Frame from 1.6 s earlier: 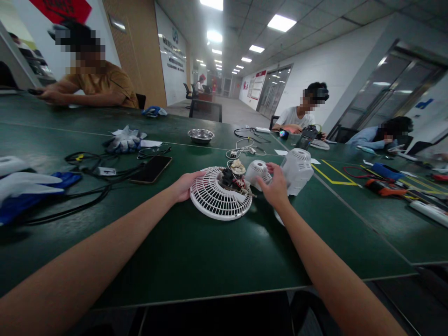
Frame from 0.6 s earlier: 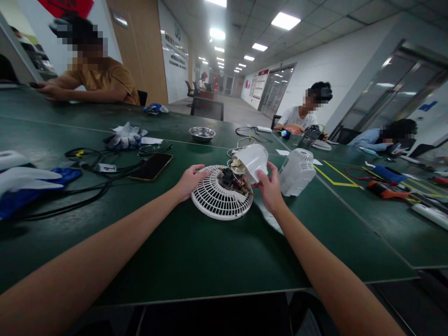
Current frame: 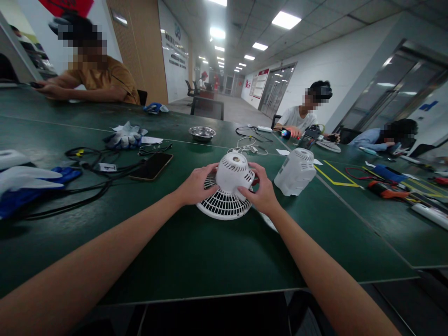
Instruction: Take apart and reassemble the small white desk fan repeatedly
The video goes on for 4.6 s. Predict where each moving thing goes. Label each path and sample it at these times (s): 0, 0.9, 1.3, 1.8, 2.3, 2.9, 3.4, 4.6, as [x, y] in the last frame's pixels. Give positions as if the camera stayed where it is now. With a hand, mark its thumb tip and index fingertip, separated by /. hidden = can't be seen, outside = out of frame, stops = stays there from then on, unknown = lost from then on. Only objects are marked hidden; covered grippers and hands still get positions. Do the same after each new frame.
round white fan grille with motor: [223, 196] [220, 202] stops
left hand: [221, 187]/[222, 167] [222, 194]/[221, 177] [222, 196]/[223, 179] [223, 194]/[224, 179] [222, 195]/[223, 179] [224, 196]/[222, 176] [222, 204]/[221, 155] [228, 194]/[224, 159]
right hand: [239, 188]/[248, 164] [239, 191]/[244, 165] [238, 193]/[242, 167] [236, 193]/[243, 167] [236, 194]/[243, 167] [234, 195]/[243, 168] [236, 201]/[242, 167] [233, 195]/[245, 162]

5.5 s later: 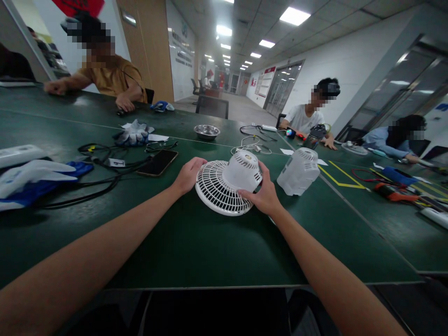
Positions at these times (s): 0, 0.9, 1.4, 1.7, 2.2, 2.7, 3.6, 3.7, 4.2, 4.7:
round white fan grille with motor: [223, 188] [229, 175] stops
small white domed motor cover: [243, 172] [250, 182] [272, 170] [269, 175] [270, 177] [270, 177] hidden hidden hidden hidden
large white plastic fan housing: [299, 171] [299, 171] [299, 171] [299, 171] [295, 164] [310, 151] [303, 165] stops
left hand: [203, 160]/[208, 164] [216, 174]/[213, 171] [214, 173]/[211, 170] stops
right hand: [240, 191]/[257, 160] [249, 175]/[239, 178] [268, 178]/[281, 162] [276, 173]/[281, 163] [284, 176]/[303, 172] [294, 163]/[317, 162] [297, 172]/[316, 169] [299, 172]/[320, 168] [304, 163]/[326, 159] [305, 162]/[326, 160]

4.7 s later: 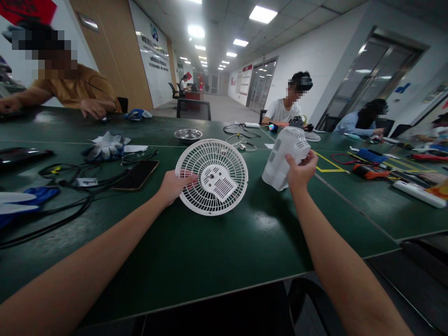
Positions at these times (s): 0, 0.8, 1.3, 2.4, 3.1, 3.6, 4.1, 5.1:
round white fan grille with motor: [212, 176] [213, 176] [214, 176] [218, 171] [207, 195] [209, 195] stops
small white domed motor cover: hidden [252, 169] [251, 170] hidden [243, 168] [245, 170] [244, 164] [228, 163]
left hand: [198, 177]/[195, 175] [197, 177]/[195, 176] [198, 177]/[196, 177] [176, 158]/[192, 173] [194, 174]/[198, 174] [194, 173]/[197, 174] [194, 174]/[198, 175] [204, 181]/[208, 174]
right hand: [287, 154]/[306, 149] [246, 175]/[259, 165] [251, 174]/[255, 168] [241, 171]/[249, 170] [226, 197]/[234, 177] [246, 181]/[251, 160] [256, 163]/[247, 166] [238, 174]/[244, 158]

